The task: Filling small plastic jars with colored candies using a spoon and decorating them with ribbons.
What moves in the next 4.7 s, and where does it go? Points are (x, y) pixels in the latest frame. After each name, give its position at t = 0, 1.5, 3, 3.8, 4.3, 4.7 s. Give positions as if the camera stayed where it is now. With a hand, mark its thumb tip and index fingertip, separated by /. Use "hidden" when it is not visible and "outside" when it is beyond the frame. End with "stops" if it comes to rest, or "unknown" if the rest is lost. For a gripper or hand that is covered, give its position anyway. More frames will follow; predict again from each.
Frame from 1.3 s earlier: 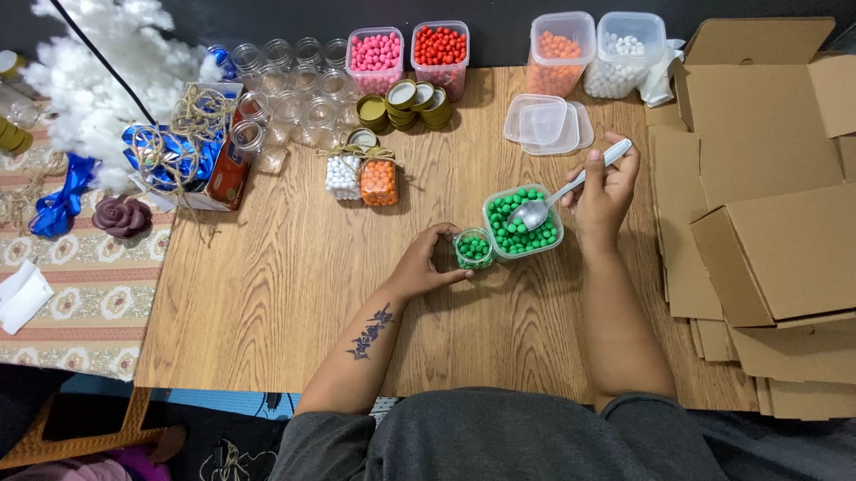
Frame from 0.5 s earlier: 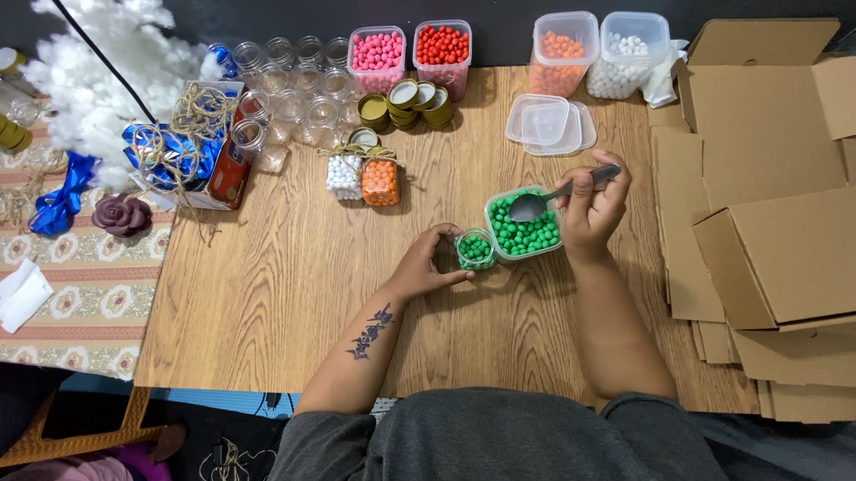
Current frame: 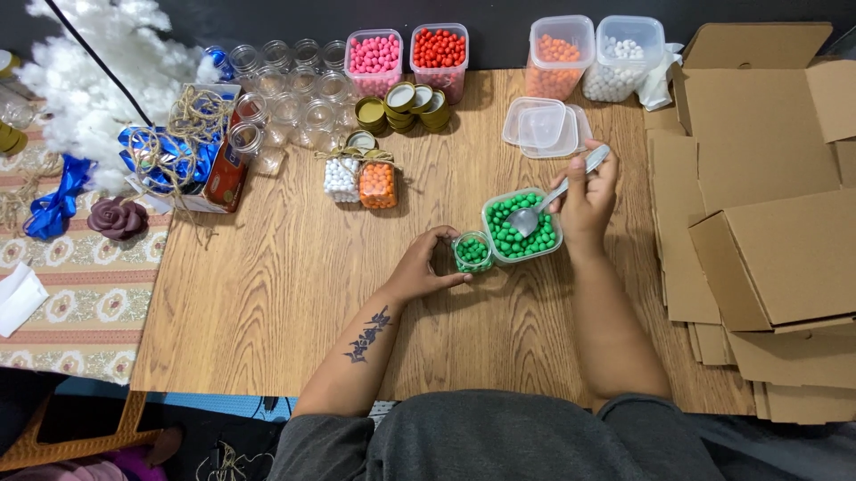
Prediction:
metal spoon: (554, 195) (547, 198) (550, 197) (537, 205) (541, 203) (564, 194)
right hand: (581, 158)/(586, 144) (574, 163)/(579, 144) (579, 160)/(584, 144) (566, 183)/(580, 162) (562, 169)/(566, 151) (602, 155)/(606, 142)

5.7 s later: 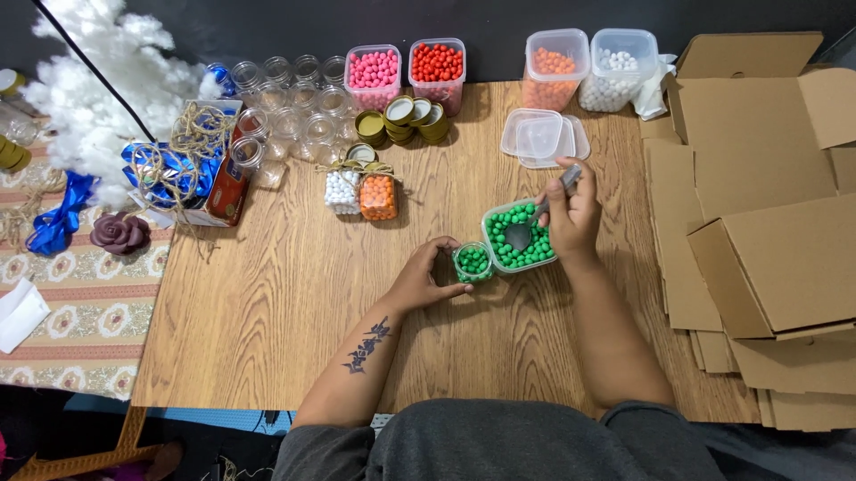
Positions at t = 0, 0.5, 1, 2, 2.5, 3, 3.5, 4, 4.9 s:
metal spoon: (539, 212) (560, 203) (533, 215) (555, 204) (547, 214) (540, 211) (562, 203) (550, 215) (560, 203)
right hand: (557, 179)/(562, 161) (596, 166)/(602, 154) (557, 197)/(572, 176) (591, 167)/(597, 153) (577, 201)/(587, 179) (559, 174)/(565, 157) (594, 167)/(602, 151) (582, 205)/(593, 182) (594, 166)/(601, 153)

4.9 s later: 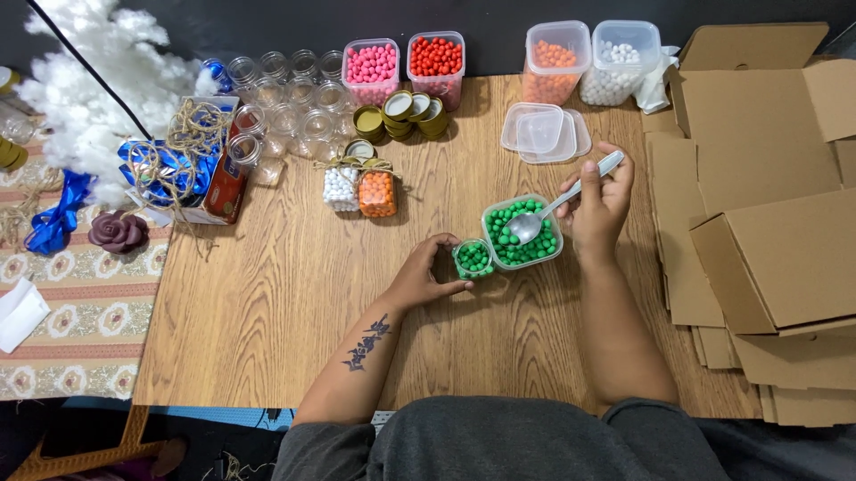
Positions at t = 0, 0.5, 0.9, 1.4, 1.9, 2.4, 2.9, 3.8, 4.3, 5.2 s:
metal spoon: (560, 199) (549, 210) (538, 210) (557, 200) (549, 207) (544, 204) (560, 198) (531, 219) (547, 210) (545, 208)
right hand: (596, 162)/(602, 148) (578, 193)/(589, 173) (554, 173)/(559, 155) (592, 162)/(601, 148) (581, 190)/(594, 168) (567, 168)/(574, 151) (593, 162)/(603, 147) (539, 198)/(543, 178) (539, 209)/(545, 195) (549, 193)/(550, 178)

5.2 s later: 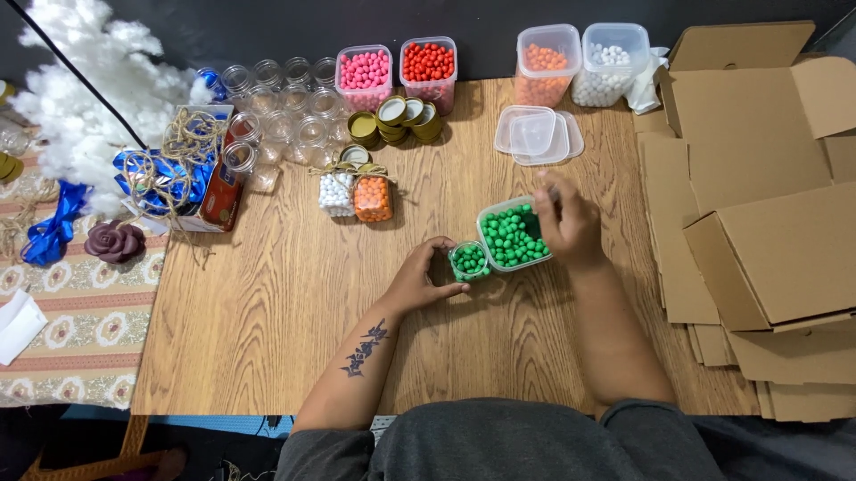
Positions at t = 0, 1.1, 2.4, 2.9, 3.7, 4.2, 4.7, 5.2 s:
metal spoon: (538, 210) (574, 196) (568, 196) (551, 206) (566, 196) (547, 205) (550, 206) (559, 200)
right hand: (541, 194)/(542, 179) (616, 161)/(628, 146) (609, 159)/(616, 144) (588, 188)/(600, 162) (606, 161)/(615, 143) (584, 176)/(595, 154) (579, 176)/(583, 153) (592, 162)/(597, 147)

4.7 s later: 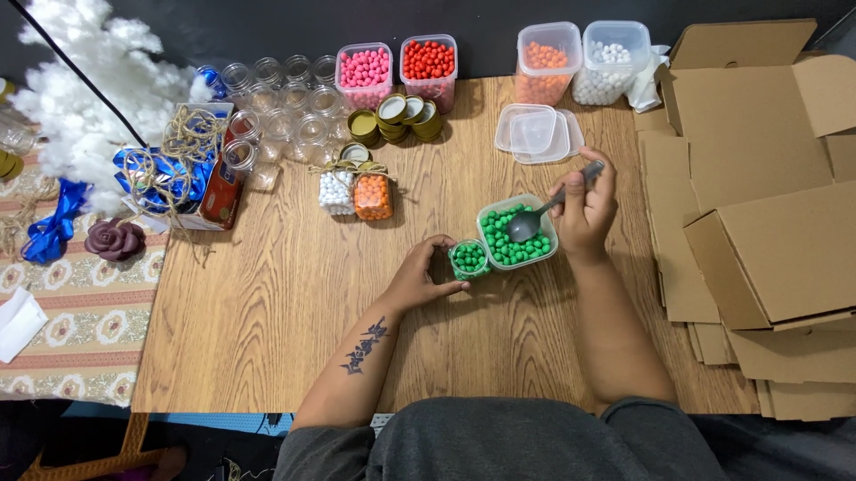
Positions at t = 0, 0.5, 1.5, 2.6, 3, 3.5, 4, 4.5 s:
metal spoon: (551, 204) (559, 199) (556, 202) (529, 214) (553, 204) (563, 196) (554, 199) (554, 203)
right hand: (580, 174)/(584, 151) (593, 160)/(598, 145) (588, 176)/(594, 152) (558, 192)/(570, 165) (581, 176)/(585, 154) (600, 159)/(603, 144) (596, 165)/(604, 147) (587, 184)/(596, 160)

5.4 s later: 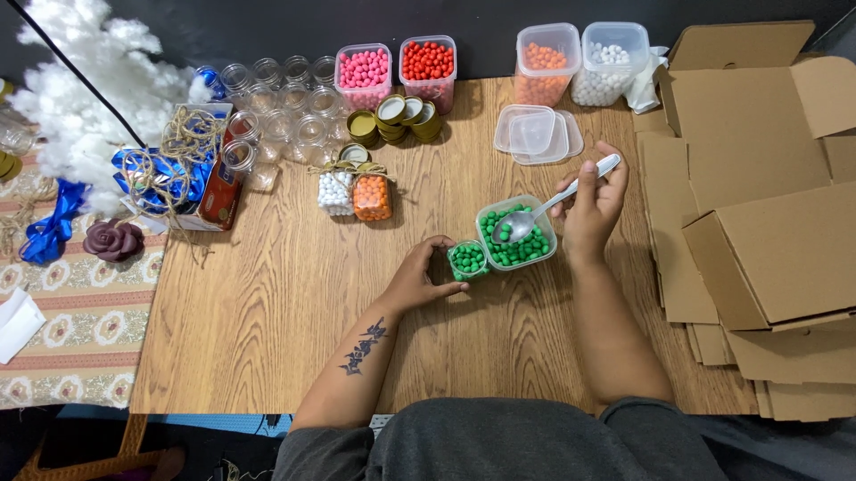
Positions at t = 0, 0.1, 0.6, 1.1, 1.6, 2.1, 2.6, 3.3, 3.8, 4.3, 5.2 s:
metal spoon: (552, 202) (546, 205) (558, 201) (547, 204) (555, 199) (550, 205) (545, 202) (532, 210) (542, 206) (555, 202) (539, 206)
right hand: (596, 164)/(602, 147) (584, 170)/(591, 151) (599, 184)/(604, 158) (579, 166)/(581, 148) (593, 164)/(598, 148) (591, 188)/(600, 161) (574, 164)/(578, 147) (566, 185)/(576, 160) (565, 174)/(566, 154) (594, 163)/(596, 148) (561, 176)/(563, 157)

